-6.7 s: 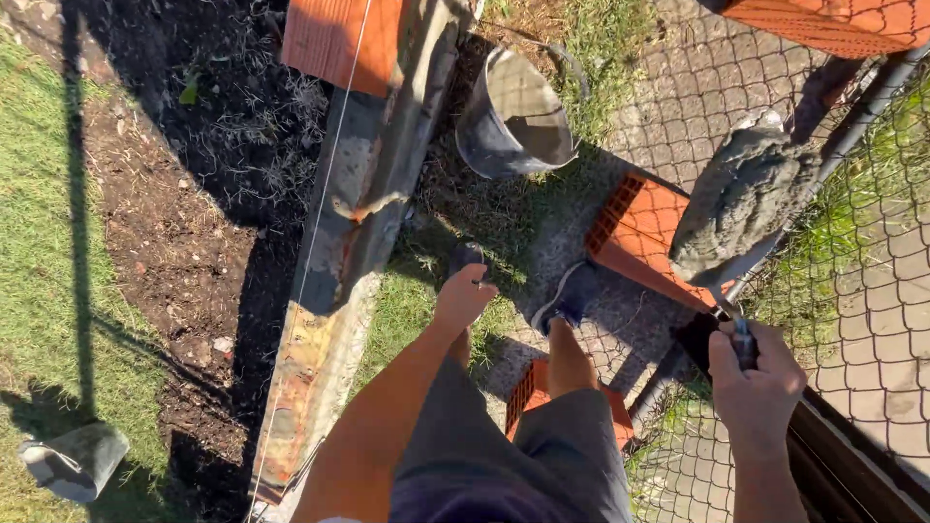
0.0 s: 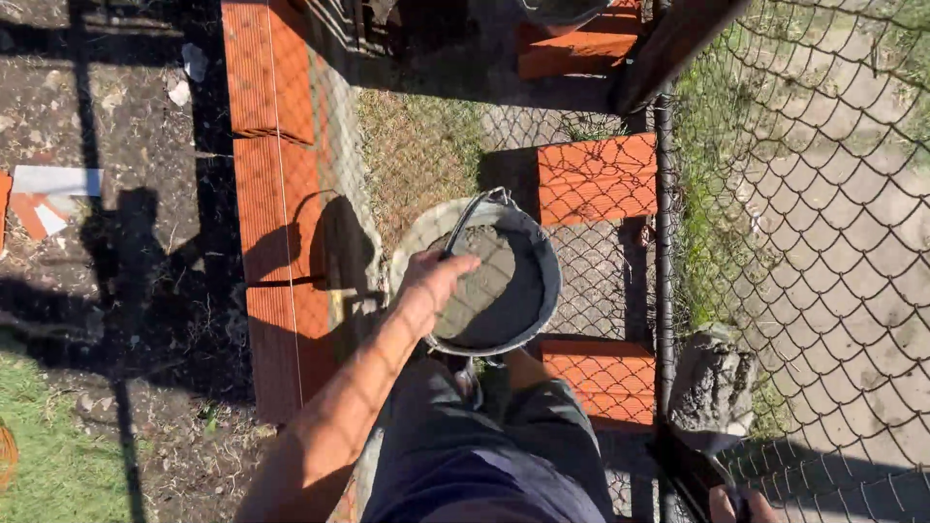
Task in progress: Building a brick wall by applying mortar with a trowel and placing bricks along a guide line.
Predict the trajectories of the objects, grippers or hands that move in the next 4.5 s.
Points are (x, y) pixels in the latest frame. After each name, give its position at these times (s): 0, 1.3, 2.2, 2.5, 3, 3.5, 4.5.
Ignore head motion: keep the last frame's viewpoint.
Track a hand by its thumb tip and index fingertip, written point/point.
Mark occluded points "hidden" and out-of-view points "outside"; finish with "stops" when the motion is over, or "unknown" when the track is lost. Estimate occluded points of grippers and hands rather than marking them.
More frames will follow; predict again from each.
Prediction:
steel mortar trowel: (712, 414) hidden (436, 473) (428, 471) (455, 466) outside (448, 506)
gray bucket full of mortar: (482, 276) (436, 522) (432, 480) stops
left hand: (479, 261)/(465, 264) outside outside outside outside outside outside

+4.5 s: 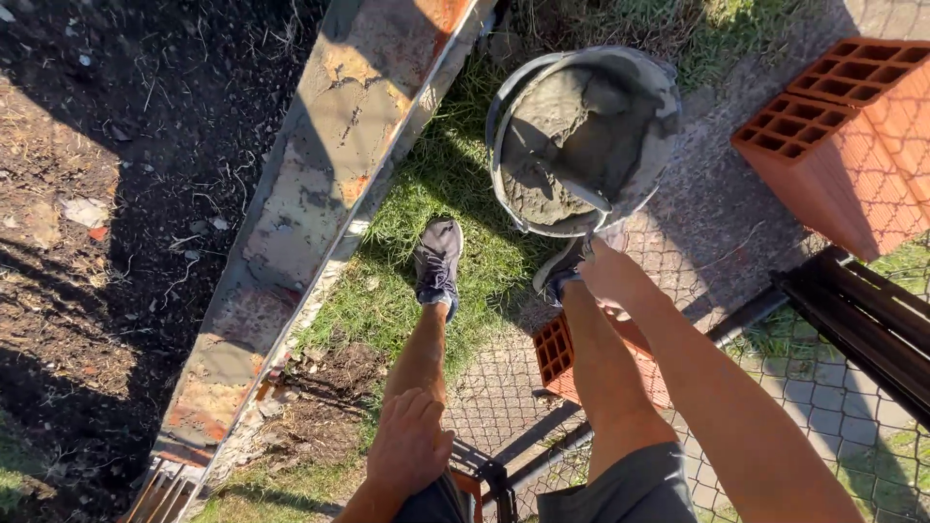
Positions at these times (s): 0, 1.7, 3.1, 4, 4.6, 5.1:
steel mortar trowel: (581, 196) (578, 176) (584, 203) (586, 92) (631, 155) (596, 251)
right hand: (589, 256)/(594, 242) (564, 260)/(578, 246) (601, 273)/(608, 248) (610, 185)/(613, 172) (622, 234)/(633, 217) (595, 338)/(603, 308)

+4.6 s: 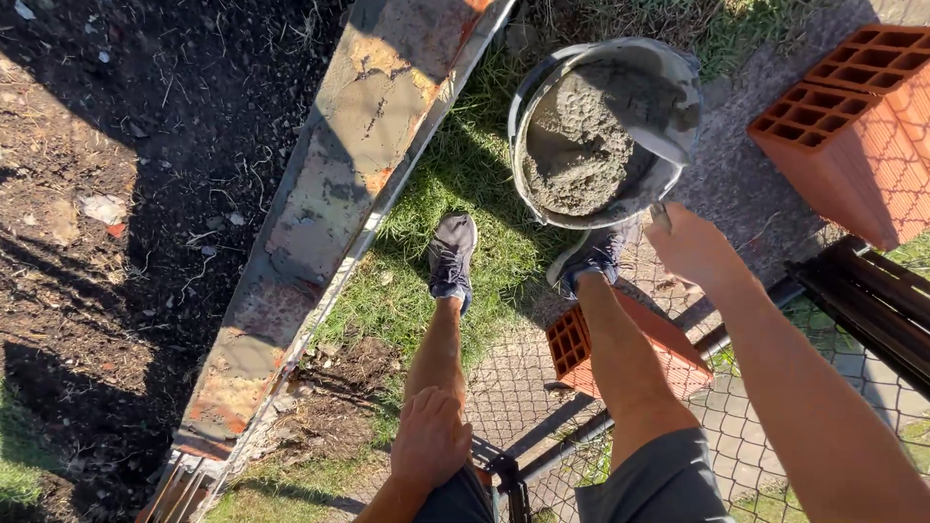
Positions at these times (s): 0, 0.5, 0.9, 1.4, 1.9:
steel mortar trowel: (658, 150) (620, 246) (626, 153) (667, 145) (665, 194)
left hand: (470, 427)/(458, 415) (478, 430)/(465, 410) (490, 426)/(477, 407) (484, 426)/(472, 410) (461, 442)/(452, 423)
right hand: (649, 229)/(658, 212) (619, 333)/(626, 303) (625, 229)/(627, 209) (640, 237)/(654, 208) (658, 291)/(666, 260)

